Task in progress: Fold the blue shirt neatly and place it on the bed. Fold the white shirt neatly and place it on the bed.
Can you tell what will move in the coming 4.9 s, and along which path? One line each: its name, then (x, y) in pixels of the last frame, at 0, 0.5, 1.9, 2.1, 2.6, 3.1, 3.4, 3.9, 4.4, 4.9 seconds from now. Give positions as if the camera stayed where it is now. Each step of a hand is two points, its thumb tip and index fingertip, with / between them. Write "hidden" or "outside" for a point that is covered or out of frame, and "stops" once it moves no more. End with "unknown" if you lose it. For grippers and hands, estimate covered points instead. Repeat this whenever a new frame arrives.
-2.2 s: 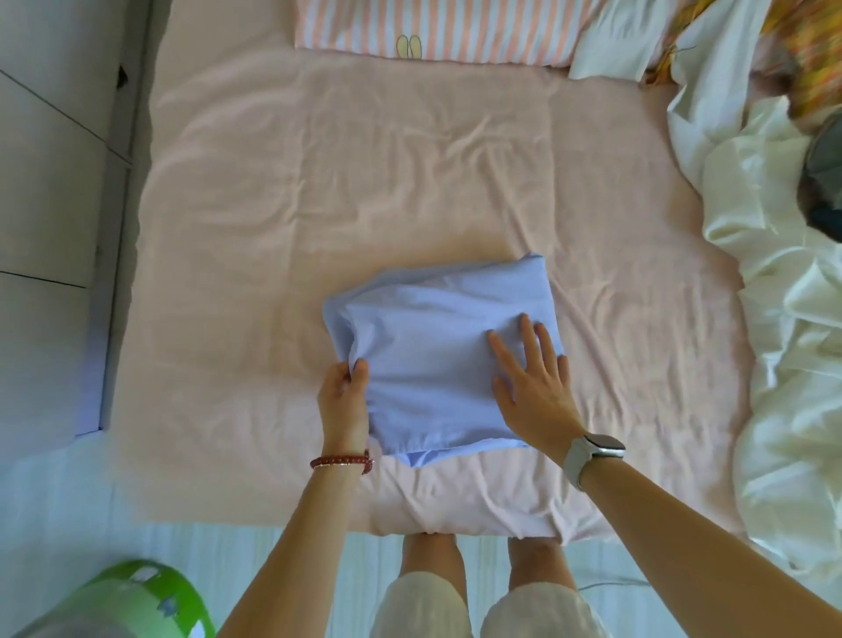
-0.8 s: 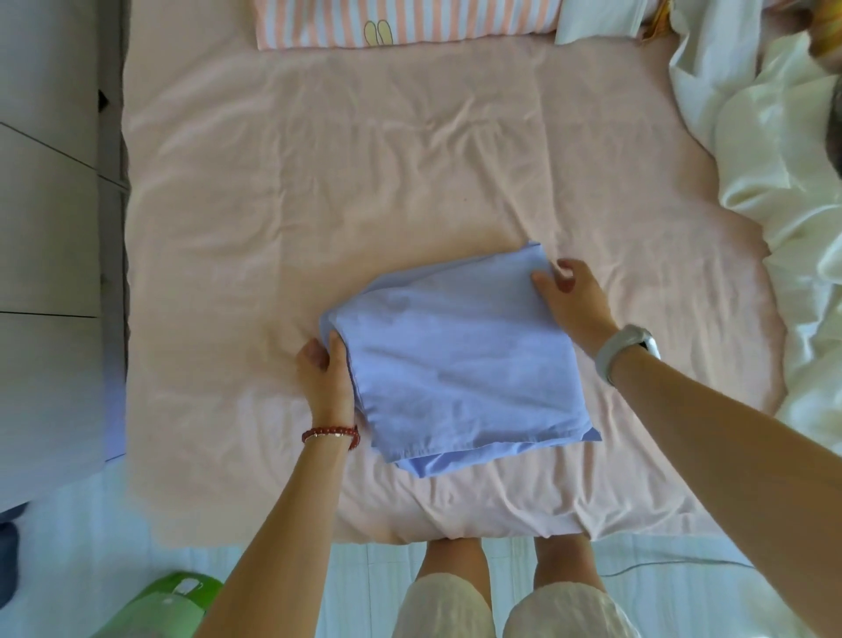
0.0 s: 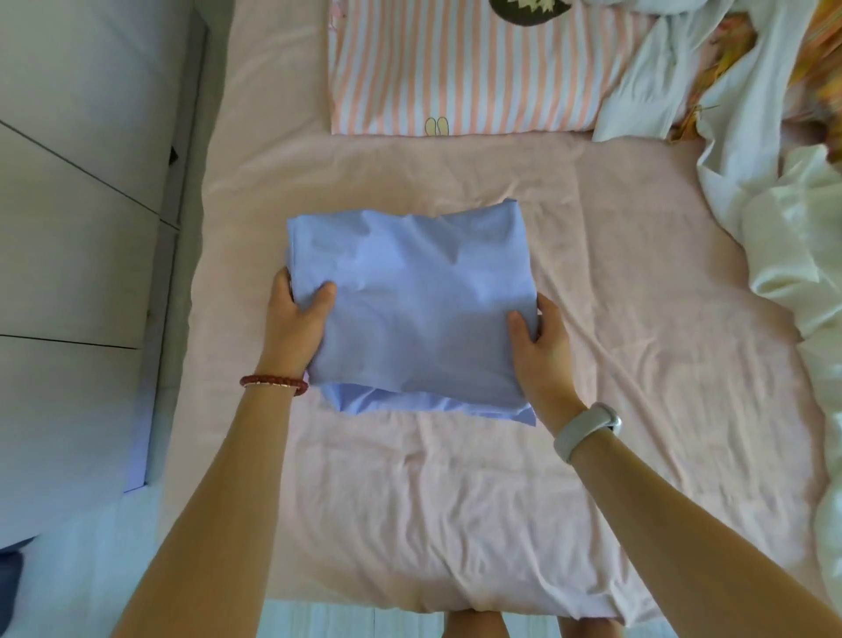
blue shirt: (414, 309) (410, 317) (377, 312) stops
white shirt: (808, 283) (808, 283) outside outside (825, 458) outside outside outside (813, 317) (802, 416)
left hand: (333, 284)/(310, 264) (391, 384)/(370, 337) outside outside (723, 527)/(695, 464) outside unknown
right hand: (512, 312)/(522, 290) (477, 409)/(463, 356) outside outside outside outside unknown

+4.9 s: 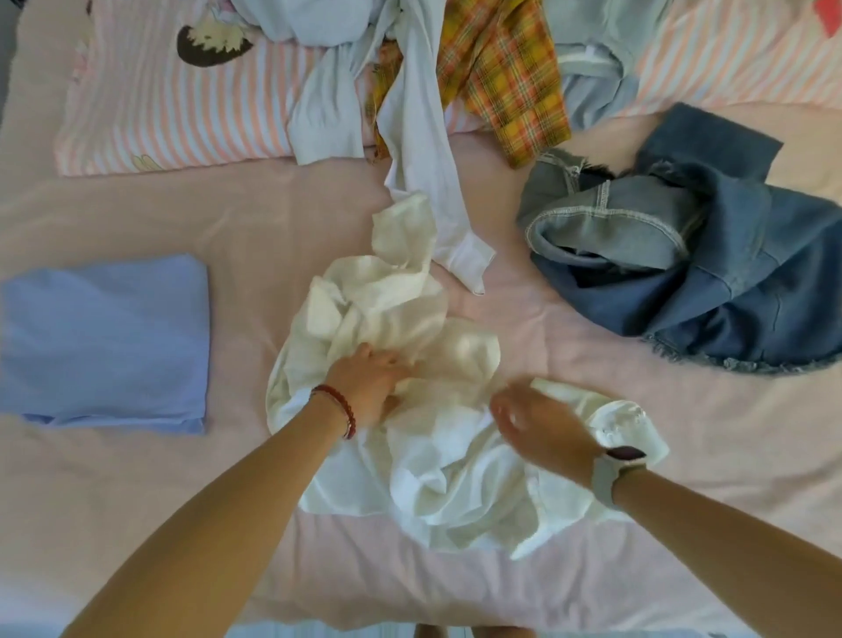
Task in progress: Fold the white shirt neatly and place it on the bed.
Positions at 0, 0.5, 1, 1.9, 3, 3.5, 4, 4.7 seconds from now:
white shirt: (434, 414) (416, 497) (444, 489) (440, 460) hidden hidden hidden hidden
left hand: (403, 390)/(414, 360) (318, 425)/(313, 430) (340, 448)/(330, 464) (303, 526)/(281, 537) unknown
right hand: (494, 405)/(491, 401) (423, 455)/(405, 431) (535, 467)/(519, 456) (446, 490)/(422, 466) unknown

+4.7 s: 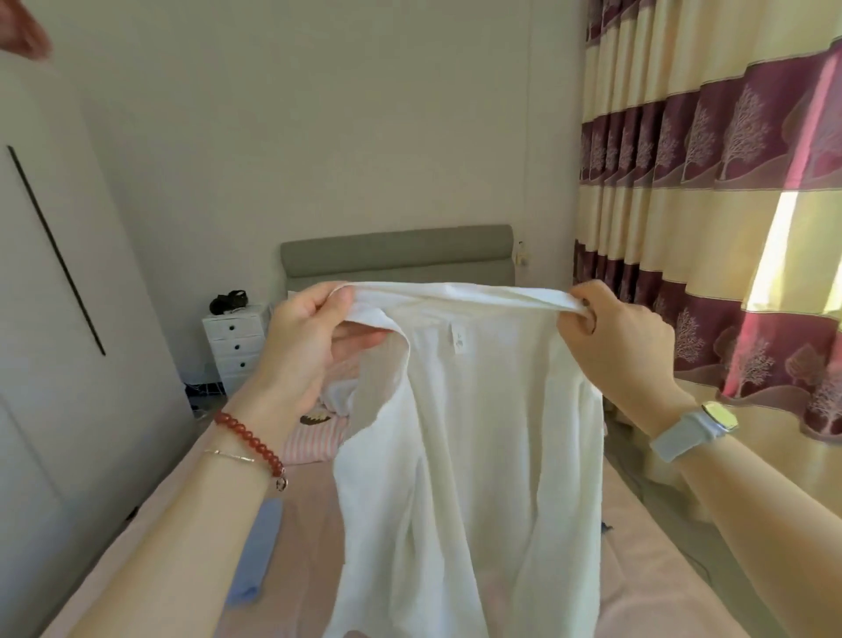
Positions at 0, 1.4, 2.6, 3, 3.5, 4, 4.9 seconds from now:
white shirt: (474, 460) (408, 565) (407, 552) (399, 543) (400, 558) (403, 558) (402, 542)
left hand: (349, 287)/(369, 296) (357, 609)/(332, 608) (382, 625)/(376, 628) (357, 621)/(346, 619) outside/(348, 636) outside (416, 600)/(420, 605)
right hand: (578, 304)/(575, 291) (462, 578)/(467, 567) (431, 615)/(428, 621) (420, 600)/(417, 602) (469, 618)/(467, 619) (499, 603)/(510, 597) (484, 583)/(480, 593)

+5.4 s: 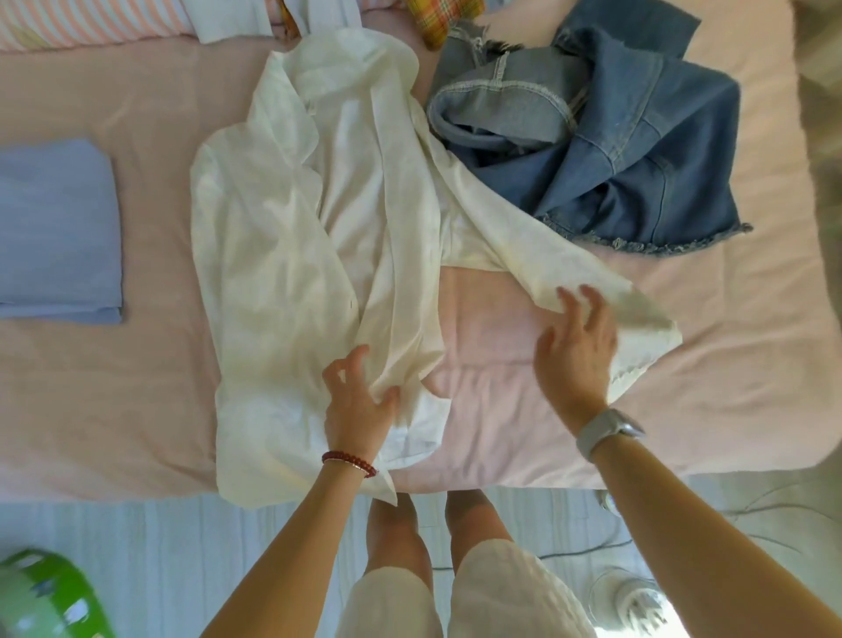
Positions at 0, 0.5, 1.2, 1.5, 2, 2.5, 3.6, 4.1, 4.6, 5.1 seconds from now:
white shirt: (353, 270) (366, 281) (372, 280) (378, 279) (377, 281) (385, 284) (312, 230) (327, 245) (344, 227) (361, 248)
left hand: (393, 380)/(370, 353) (346, 349)/(356, 364) (385, 418)/(369, 427) (417, 394)/(425, 384) (390, 426)/(389, 435) (368, 391)/(368, 381) (274, 91)/(279, 98) (328, 104)/(317, 112) (341, 83)/(349, 69) (319, 128)/(320, 134)
right hand: (552, 332)/(563, 292) (522, 363)/(511, 368) (523, 385)/(534, 383) (569, 380)/(578, 370) (527, 368)/(542, 359) (554, 374)/(555, 347) (331, 84)/(328, 69) (363, 182)/(351, 167) (402, 226)/(400, 217) (400, 288)/(397, 272)

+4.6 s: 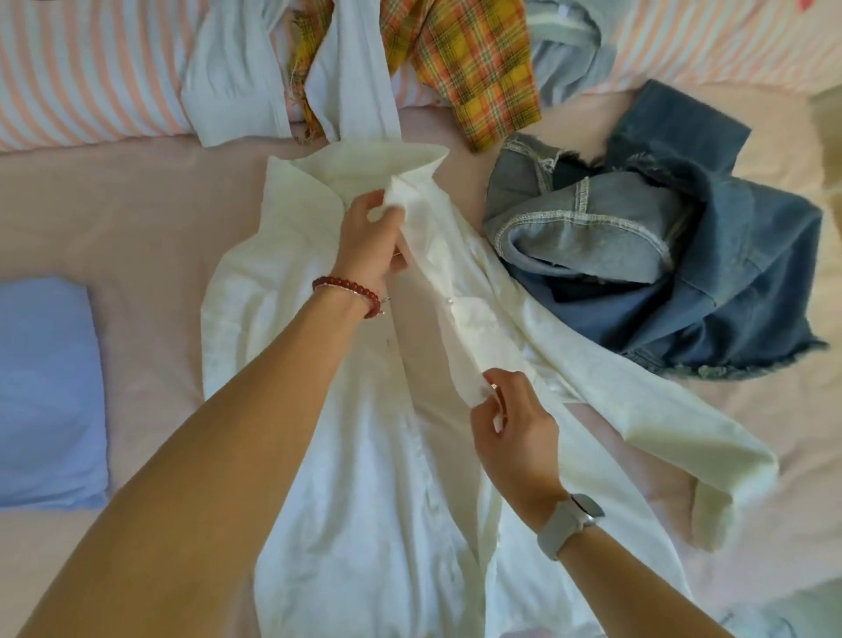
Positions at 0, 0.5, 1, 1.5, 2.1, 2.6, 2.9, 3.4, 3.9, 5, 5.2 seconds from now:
white shirt: (414, 388) (423, 395) (421, 393) (431, 415) (436, 446) (444, 474) (446, 483) (424, 431) (407, 404) (401, 397) (397, 391)
left hand: (398, 214)/(407, 197) (360, 250)/(366, 263) (433, 419)/(421, 396) (414, 441)/(406, 403) (405, 534)/(408, 554) (403, 574)/(411, 582) (408, 538)/(404, 523) (365, 434)/(370, 425) (359, 272)/(379, 248) (387, 245)/(385, 243) (366, 225)/(364, 223)
right hand: (492, 391)/(482, 373) (476, 444)/(465, 418) (463, 533)/(477, 527) (518, 615)/(500, 568) (500, 636)/(470, 583) outside/(419, 637) outside (503, 537)/(484, 522) (401, 406)/(412, 397) (426, 269)/(409, 262) (430, 331)/(418, 312)

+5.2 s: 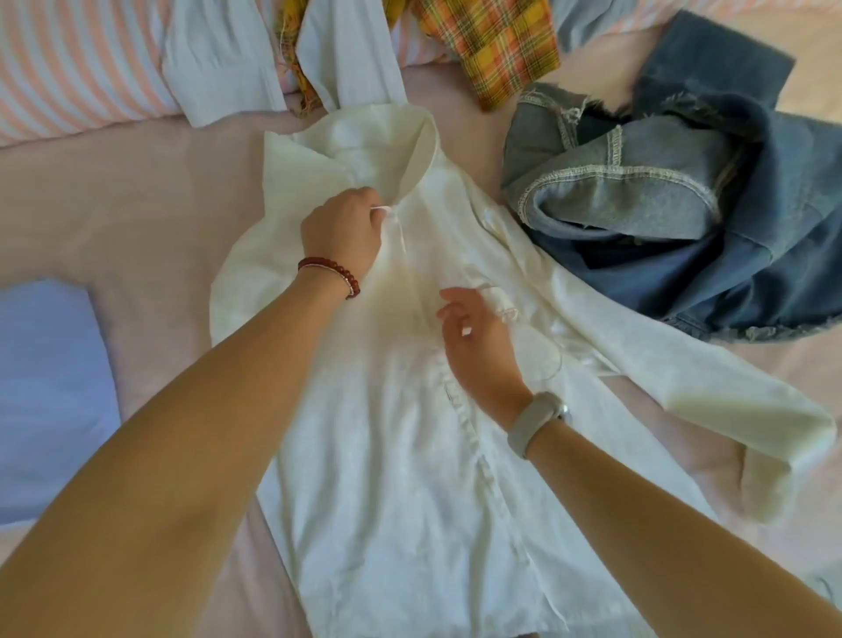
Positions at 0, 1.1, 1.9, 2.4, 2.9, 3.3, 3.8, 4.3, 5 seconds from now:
white shirt: (421, 375) (472, 409) (597, 427) (771, 506) (462, 467) (431, 437) (422, 412) (442, 414) (420, 413)
left hand: (374, 199)/(371, 198) (564, 330)/(550, 302) (648, 251)/(644, 241) (720, 100)/(662, 109) (396, 473)/(446, 509) (407, 519)/(412, 527) (378, 499)/(356, 521) (375, 532)/(359, 516) (229, 514)/(239, 525)
right hand: (453, 310)/(438, 290) (795, 374)/(770, 373) (827, 353)/(818, 347) outside (519, 490)/(501, 445) (487, 456)/(474, 457) (566, 355)/(554, 355) (462, 489)/(460, 441) (361, 556)/(356, 531)

